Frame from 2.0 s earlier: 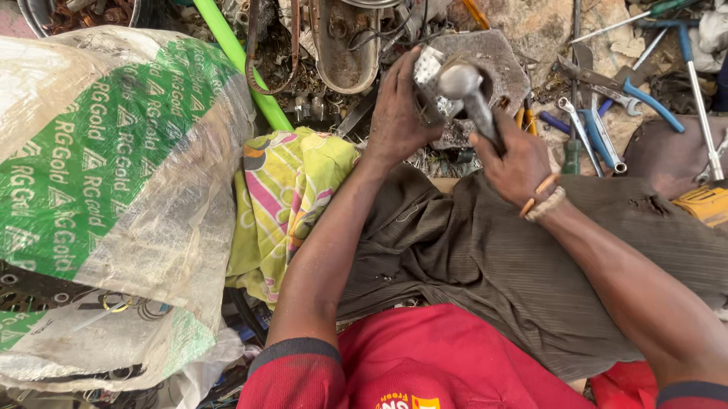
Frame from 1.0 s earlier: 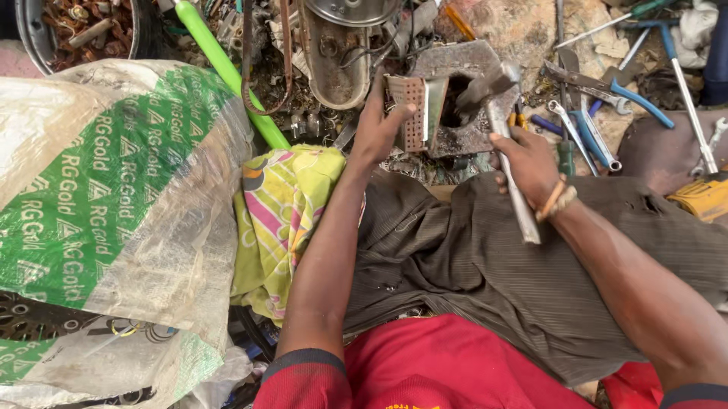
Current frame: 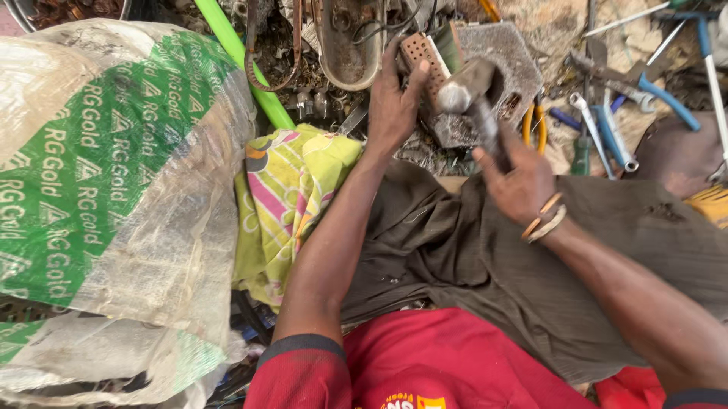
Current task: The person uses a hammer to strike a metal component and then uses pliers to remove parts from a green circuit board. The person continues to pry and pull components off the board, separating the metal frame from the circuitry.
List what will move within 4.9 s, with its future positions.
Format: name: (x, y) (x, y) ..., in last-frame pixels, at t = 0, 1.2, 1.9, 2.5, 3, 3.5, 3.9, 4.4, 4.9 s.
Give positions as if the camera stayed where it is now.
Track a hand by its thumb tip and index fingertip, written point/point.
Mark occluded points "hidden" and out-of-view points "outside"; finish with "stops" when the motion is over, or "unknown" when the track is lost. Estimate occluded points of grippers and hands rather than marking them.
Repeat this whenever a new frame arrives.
steel hammer: (480, 116) (538, 123) (525, 131) stops
green circuit board with metal frame: (424, 68) (398, 81) (384, 48) (414, 51) (446, 94) (454, 117) (460, 137) (457, 141) (456, 153)
shiny metal cover plate: (453, 51) (464, 75) (473, 35) (87, 329) (175, 289) hidden hidden hidden hidden
left hand: (415, 71)/(392, 40) (385, 64)/(352, 56) (358, 44)/(340, 44) (382, 37)/(379, 32) (401, 61)/(428, 50) (417, 66)/(436, 80) (449, 112)/(445, 75) (440, 90)/(435, 96) (457, 112)/(457, 87)
right hand: (480, 150)/(498, 122) (527, 121)/(518, 128) (444, 81)/(468, 37) (109, 400)/outside (482, 113)/(500, 81) (492, 128)/(482, 118) (487, 122)/(493, 105) (449, 154)/(474, 112) (451, 160)/(476, 119)

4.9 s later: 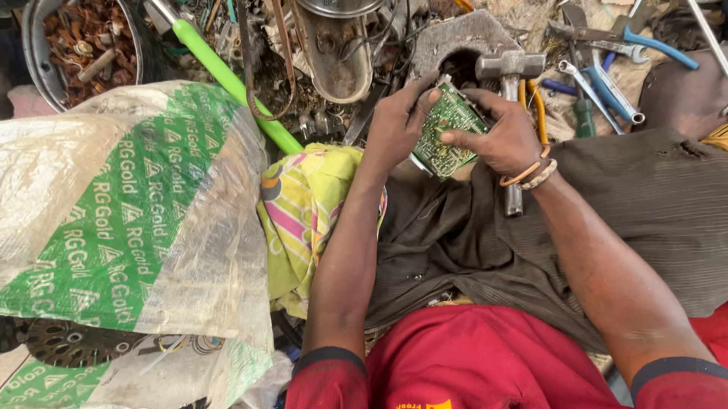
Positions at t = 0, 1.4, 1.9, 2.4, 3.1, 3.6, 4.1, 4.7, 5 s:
green circuit board with metal frame: (448, 128) (435, 95) (443, 108) (444, 107) (452, 117) (447, 83) (375, 54) (386, 48) (377, 43)
orange-handled screwdriver: (463, 5) (463, 5) (463, 5) (463, 5) (463, 5) (463, 5) (463, 5) outside outside
left hand: (438, 88)/(434, 66) (391, 56)/(394, 45) (410, 65)/(410, 49) (411, 65)/(410, 54) (424, 69)/(422, 57) (412, 66)/(393, 56) (345, 37)/(358, 32) (347, 25)/(360, 29) (337, 24)/(362, 18)
right hand: (444, 136)/(461, 93) (467, 116)/(465, 105) (473, 101)/(481, 76) (475, 100)/(484, 76) (490, 98)/(485, 94) (484, 76)/(483, 70) (584, 24)/(603, 25) outside outside

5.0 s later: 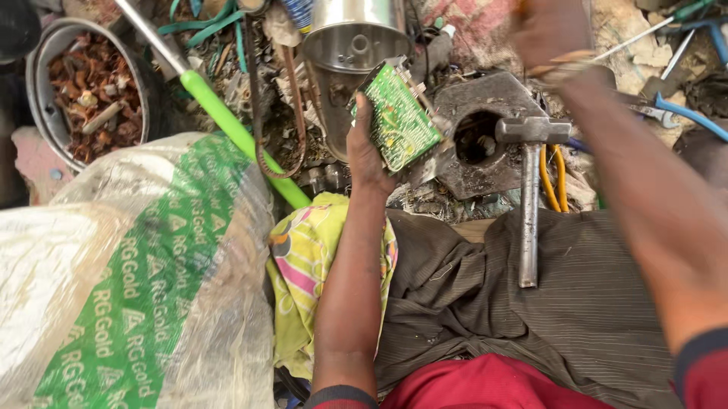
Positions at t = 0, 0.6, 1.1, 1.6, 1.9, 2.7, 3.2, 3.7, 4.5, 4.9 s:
green circuit board with metal frame: (398, 117) (420, 111) (425, 117) (428, 106) (434, 119) (465, 133) (490, 198) (483, 177) (481, 99) (478, 100)
orange-handled screwdriver: (522, 9) (577, 209) (542, 189) (457, 173) (508, 168) (550, 176) (640, 126) (535, 180) (571, 135) (549, 100)
left hand: (359, 98)/(384, 89) (380, 103)/(366, 84) (399, 114)/(384, 91) (416, 114)/(393, 95) (416, 111)/(403, 95) (439, 123)/(438, 100) (496, 175)/(494, 146) (480, 152)/(463, 114) (461, 134)/(464, 120) (467, 125)/(434, 81)
right hand: (514, 32)/(521, 39) (662, 222)/(661, 207) (620, 201)/(614, 190) (469, 207)/(460, 186) (535, 211)/(544, 180) (590, 215)/(596, 190) (684, 127)/(686, 119) (551, 188)/(553, 168) (535, 143)/(562, 134) (505, 124)/(550, 87)

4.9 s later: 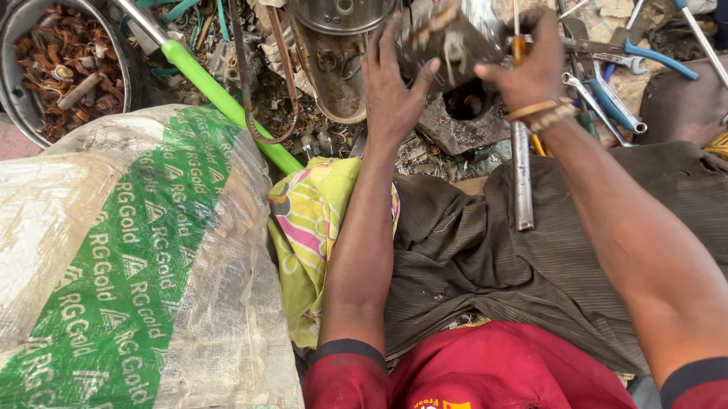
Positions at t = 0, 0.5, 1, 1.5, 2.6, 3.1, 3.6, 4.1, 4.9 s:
green circuit board with metal frame: (449, 43) (480, 62) (481, 60) (472, 50) (464, 61) (374, 32) (376, 35) (384, 65) (477, 149)
orange-handled screwdriver: (518, 40) (556, 57) (545, 65) (527, 99) (517, 81) (486, 60) (554, 2) stops
yellow-handled pliers: (537, 143) (537, 143) (537, 143) (537, 143) (537, 143) (537, 143) (526, 102) (673, 65) outside
left hand: (441, 67)/(403, 25) (460, 86)/(435, 57) (461, 85)/(438, 81) (479, 109)/(481, 102) (438, 71)/(416, 45) (357, 43)/(327, 28) (373, 47)/(339, 31) (395, 80)/(345, 48) (519, 177)/(393, 139)
right hand: (478, 68)/(517, 25) (506, 89)/(554, 55) (498, 88)/(547, 40) (530, 59)/(522, 50) (507, 82)/(527, 35) (474, 102)/(494, 63) (519, 128)/(529, 108) (600, 70)/(603, 59) (599, 131)/(649, 98)

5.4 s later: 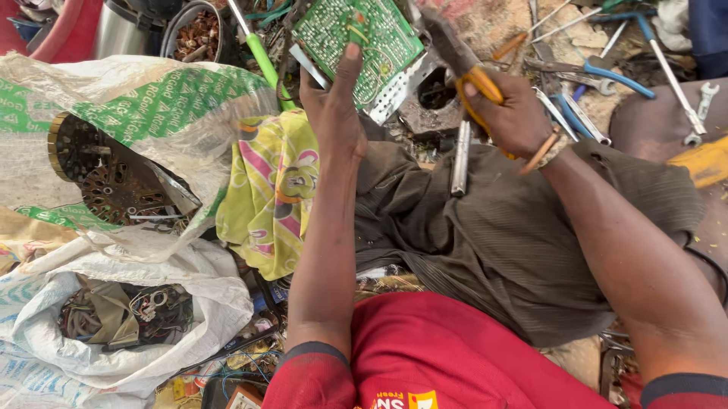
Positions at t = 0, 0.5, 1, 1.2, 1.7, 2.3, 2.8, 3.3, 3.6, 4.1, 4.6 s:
green circuit board with metal frame: (359, 48) (353, 36) (362, 30) (348, 31) (357, 42) (345, 41) (369, 33) (395, 39) (375, 45) (441, 74) (386, 14)
yellow-handled pliers: (470, 74) (463, 58) (466, 75) (458, 98) (474, 88) (450, 99) (471, 80) (469, 88) (466, 125) (489, 148) (474, 80)
left hand: (351, 54)/(331, 32) (363, 47)/(329, 34) (370, 43)/(335, 21) (343, 47)/(321, 14) (339, 47)/(330, 33) (338, 55)/(315, 34) (372, 62)/(333, 35) (397, 72)/(357, 39) (358, 53)/(344, 8) (400, 62)/(405, 51) (377, 1)/outside
right hand: (469, 84)/(463, 82) (473, 80)/(465, 36) (479, 94)/(471, 65) (460, 120)/(455, 116) (468, 106)/(466, 108) (454, 122)/(445, 94) (478, 100)/(469, 55) (487, 106)/(476, 63) (456, 134)/(464, 136) (458, 171)/(468, 166) (471, 107)/(475, 72)

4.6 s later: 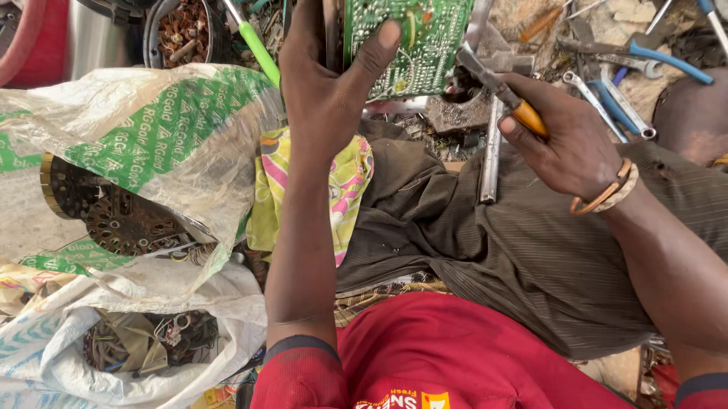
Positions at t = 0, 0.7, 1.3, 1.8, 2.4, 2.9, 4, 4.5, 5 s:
green circuit board with metal frame: (407, 45) (451, 70) (453, 69) (441, 79) (453, 73) (379, 61) (397, 68) (420, 69) (407, 71)
yellow-handled pliers: (506, 97) (497, 157) (534, 120) (505, 153) (521, 170) (515, 99) (504, 116) (495, 179) (528, 101)
left hand: (399, 35)/outside (432, 33)/(427, 13) (417, 71)/(439, 67) (403, 49)/(415, 32) (408, 64)/(412, 37) (361, 62)/(326, 33) (376, 89)/(349, 63) (386, 77)/(397, 62) (386, 88)/(343, 63)
right hand: (502, 127)/(506, 84) (484, 162)/(493, 137) (508, 131)/(524, 117) (513, 164)/(506, 139) (495, 178)/(503, 185) (506, 117)/(513, 80) (490, 134)/(493, 116) (487, 189)/(472, 198) (518, 100)/(532, 103)

